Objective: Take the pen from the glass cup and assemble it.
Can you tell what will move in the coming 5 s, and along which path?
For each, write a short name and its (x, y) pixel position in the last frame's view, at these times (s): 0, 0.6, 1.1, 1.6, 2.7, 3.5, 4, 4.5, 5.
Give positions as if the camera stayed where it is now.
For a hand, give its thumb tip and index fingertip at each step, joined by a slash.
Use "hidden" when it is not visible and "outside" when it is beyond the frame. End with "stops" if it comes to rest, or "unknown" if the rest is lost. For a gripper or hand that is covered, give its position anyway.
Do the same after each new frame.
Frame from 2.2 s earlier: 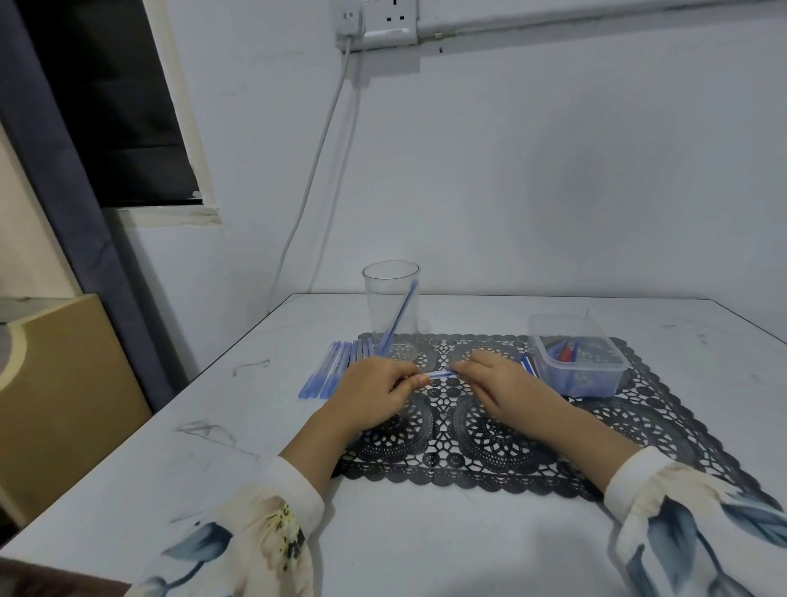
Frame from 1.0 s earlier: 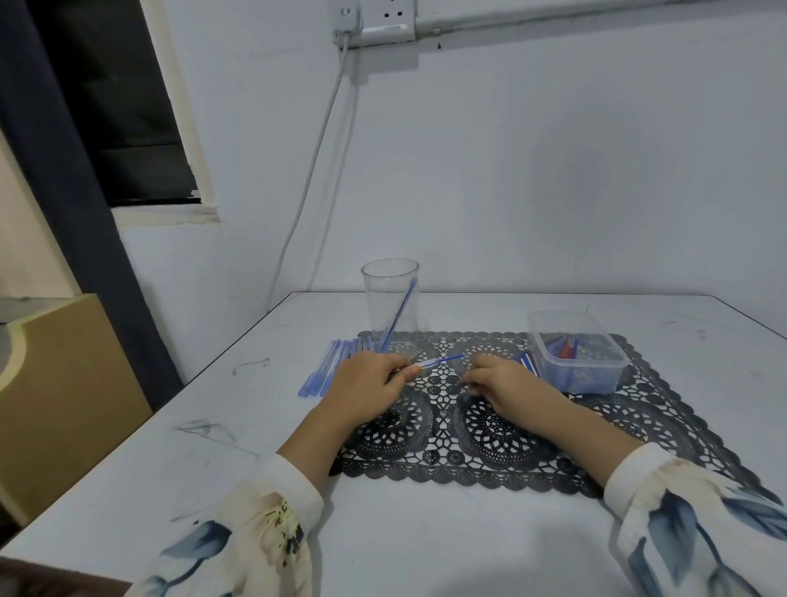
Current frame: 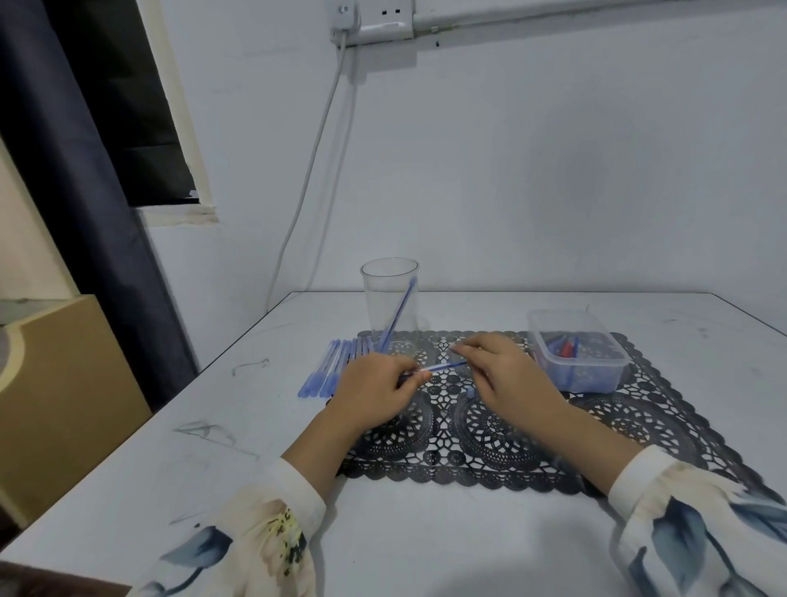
blue ink refill: (453, 364) (454, 363) (464, 361) (524, 378) hidden hidden hidden hidden hidden
blue ink refill: hidden hidden hidden hidden hidden hidden (571, 312) (541, 278) (468, 340)
right hand: (474, 367)/(455, 347) (470, 374)/(460, 359) (505, 364)/(482, 356) (516, 369)/(509, 369) (524, 323)/(507, 325) (559, 345)/(575, 335) (567, 347)/(573, 337) (546, 289)/(530, 278) (494, 350)/(473, 333)

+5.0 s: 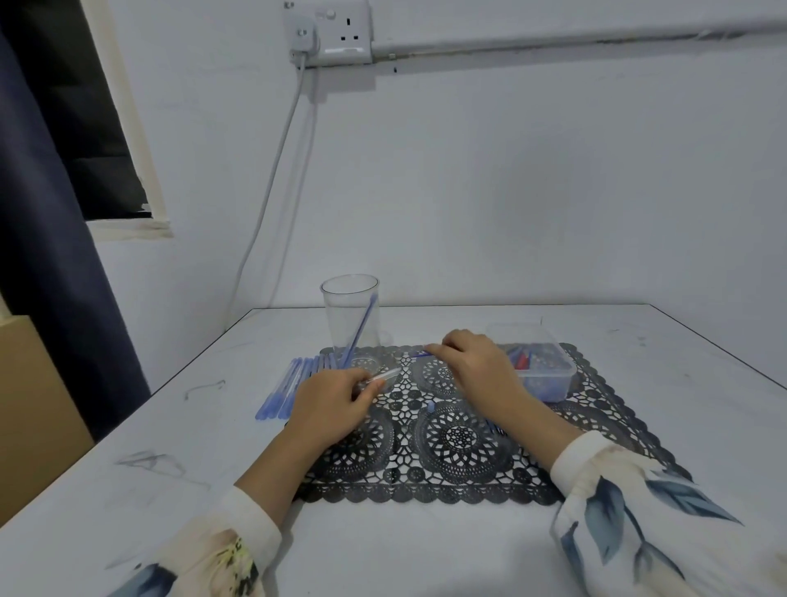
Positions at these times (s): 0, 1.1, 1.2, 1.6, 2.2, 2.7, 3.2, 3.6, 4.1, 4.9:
small blue pen tip: (430, 406) (430, 406) (430, 406) (430, 406) (430, 406) (430, 406) (430, 406) (430, 406) (430, 406) (416, 376)
blue ink refill: (428, 354) (429, 361) (430, 360) (428, 362) (426, 363) (410, 369) (410, 376) (409, 380) stops
left hand: (381, 373)/(377, 376) (385, 373)/(377, 388) (385, 374)/(378, 387) (386, 374)/(379, 385) (387, 375)/(380, 382) (388, 374)/(379, 384) (398, 381)/(389, 386) (399, 382)/(390, 384) (390, 381)/(384, 384) (389, 380)/(385, 378)
right hand: (453, 364)/(432, 348) (449, 367)/(421, 354) (449, 365)/(422, 354) (444, 359)/(418, 356) (430, 366)/(445, 349) (434, 375)/(433, 363) (426, 378)/(409, 364) (425, 382)/(403, 367) (432, 378)/(416, 380) (422, 375)/(416, 368)

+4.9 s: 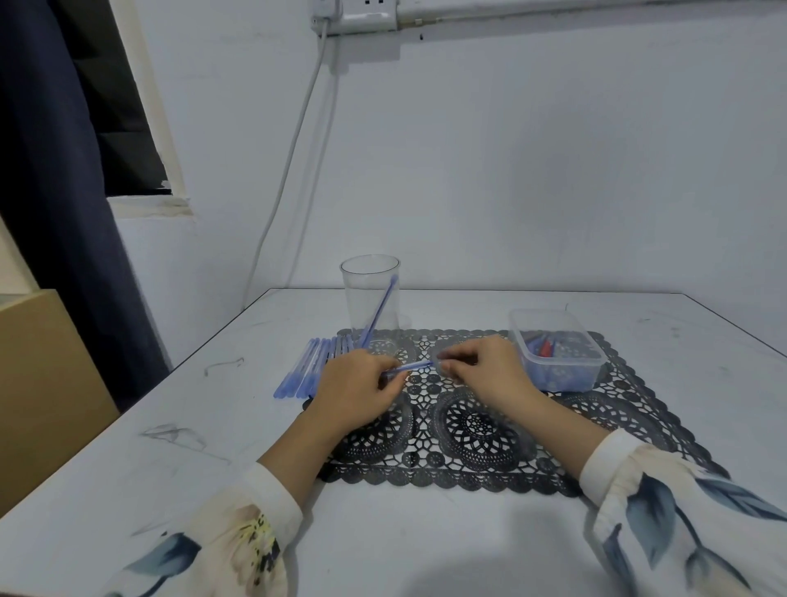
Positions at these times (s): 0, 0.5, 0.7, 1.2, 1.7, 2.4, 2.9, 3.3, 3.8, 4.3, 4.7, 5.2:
clear blue pen barrel: (407, 367) (409, 368) (411, 367) (411, 368) (414, 367) (414, 367) (413, 362) (414, 361) (421, 361) (420, 362) (356, 318) (314, 341)
left hand: (409, 364)/(404, 361) (410, 364)/(404, 363) (411, 365)/(407, 363) (413, 366)/(407, 367) (414, 368)/(413, 366) (414, 368)/(415, 364) (413, 365)/(412, 364) (414, 367)/(414, 357) (388, 375)/(417, 348) (398, 371)/(418, 346) (348, 334)/(344, 308) (307, 345)/(307, 359)
right hand: (443, 360)/(437, 352) (445, 362)/(437, 353) (442, 364)/(435, 355) (438, 360)/(430, 354) (437, 351)/(432, 370) (437, 351)/(438, 372) (434, 353)/(430, 359) (432, 351)/(433, 364) (440, 347)/(445, 369) (437, 348)/(441, 377) (406, 395)/(416, 354) (403, 399)/(413, 363)

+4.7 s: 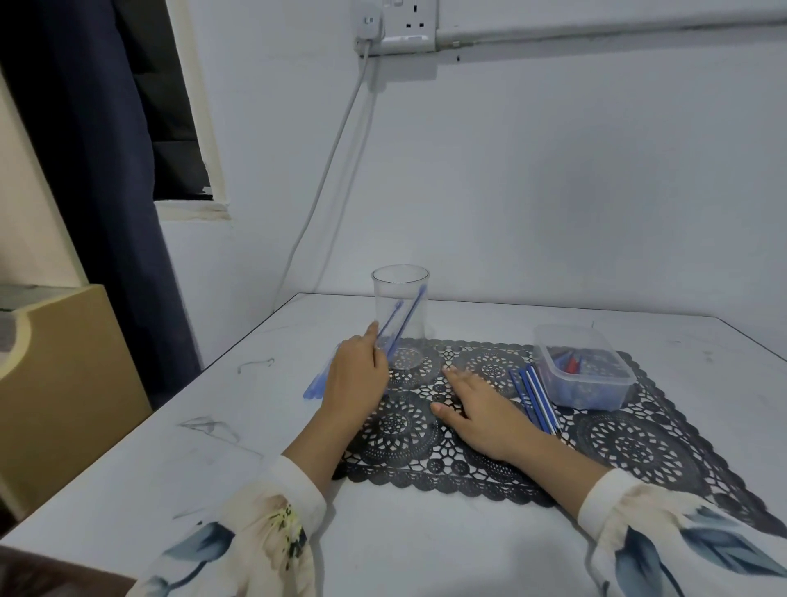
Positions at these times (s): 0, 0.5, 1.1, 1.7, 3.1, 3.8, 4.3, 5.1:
clear blue pen barrel: (385, 325) (343, 345) (341, 355) (341, 358) hidden hidden hidden hidden
clear pen barrel: hidden hidden hidden hidden (403, 308) (415, 202) (409, 314) (438, 380)
left hand: (377, 340)/(374, 314) (337, 349)/(337, 362) (327, 371)/(330, 374) (327, 363)/(333, 375) (406, 305)/(402, 303) (414, 204)/(422, 193) (409, 322)/(408, 310) (437, 378)/(433, 375)
right hand: (432, 403)/(441, 363) (428, 407)/(438, 372) (428, 407)/(438, 372) (428, 407)/(438, 372) (429, 408)/(439, 372) (430, 408)/(440, 373) (430, 409)/(438, 375) (457, 390)/(454, 367)

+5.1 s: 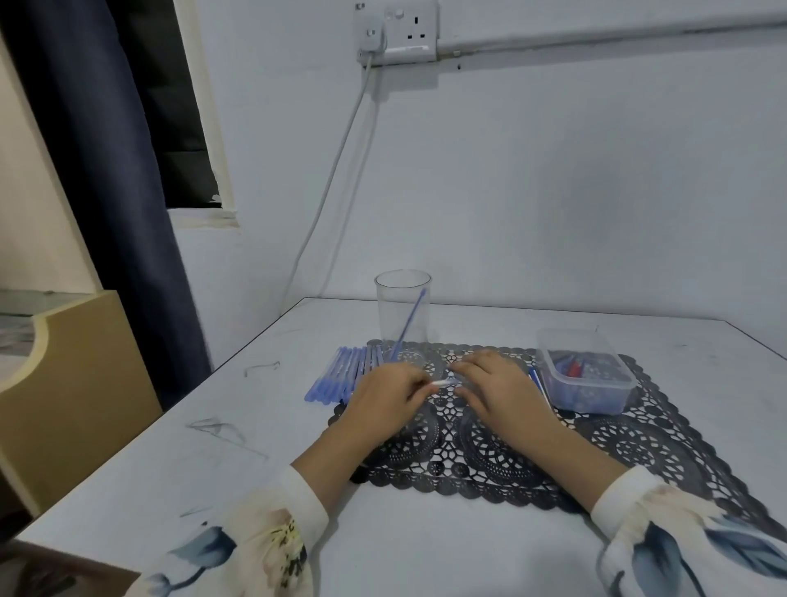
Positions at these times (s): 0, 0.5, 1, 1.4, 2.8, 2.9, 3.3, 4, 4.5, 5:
left hand: (438, 381)/(434, 379) (445, 381)/(436, 376) (445, 383)/(443, 392) (441, 383)/(439, 382) (431, 380)/(416, 405) (430, 382)/(415, 406) (431, 379)/(424, 385) (430, 375)/(421, 380) stops
right hand: (458, 394)/(455, 371) (460, 385)/(460, 380) (479, 387)/(464, 382) (467, 391)/(460, 382) (465, 383)/(446, 369) (463, 385)/(446, 371) (462, 381)/(450, 372) (462, 389)/(452, 381) (463, 391)/(453, 388) (469, 370)/(456, 345)

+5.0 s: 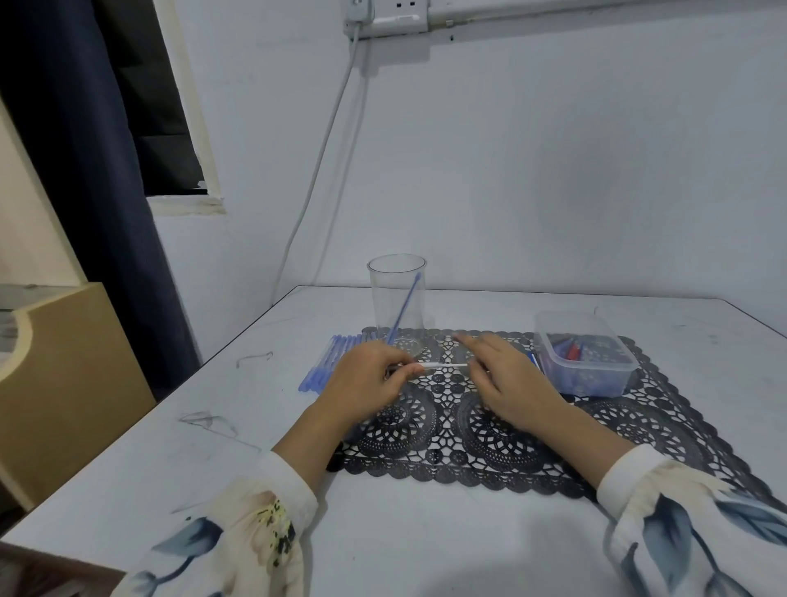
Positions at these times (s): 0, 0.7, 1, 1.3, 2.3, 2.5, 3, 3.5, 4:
white empty refill: (455, 366) (449, 361) (448, 361) (450, 361) (457, 368) (461, 366) (511, 364) (528, 386) (528, 393)
right hand: (466, 356)/(452, 331) (465, 377)/(464, 377) (461, 385)/(454, 380) (467, 358)/(461, 344) (475, 390)/(476, 378) (497, 386)/(476, 373) (525, 347)/(514, 346) (525, 366)/(515, 369) (528, 364)/(510, 367)

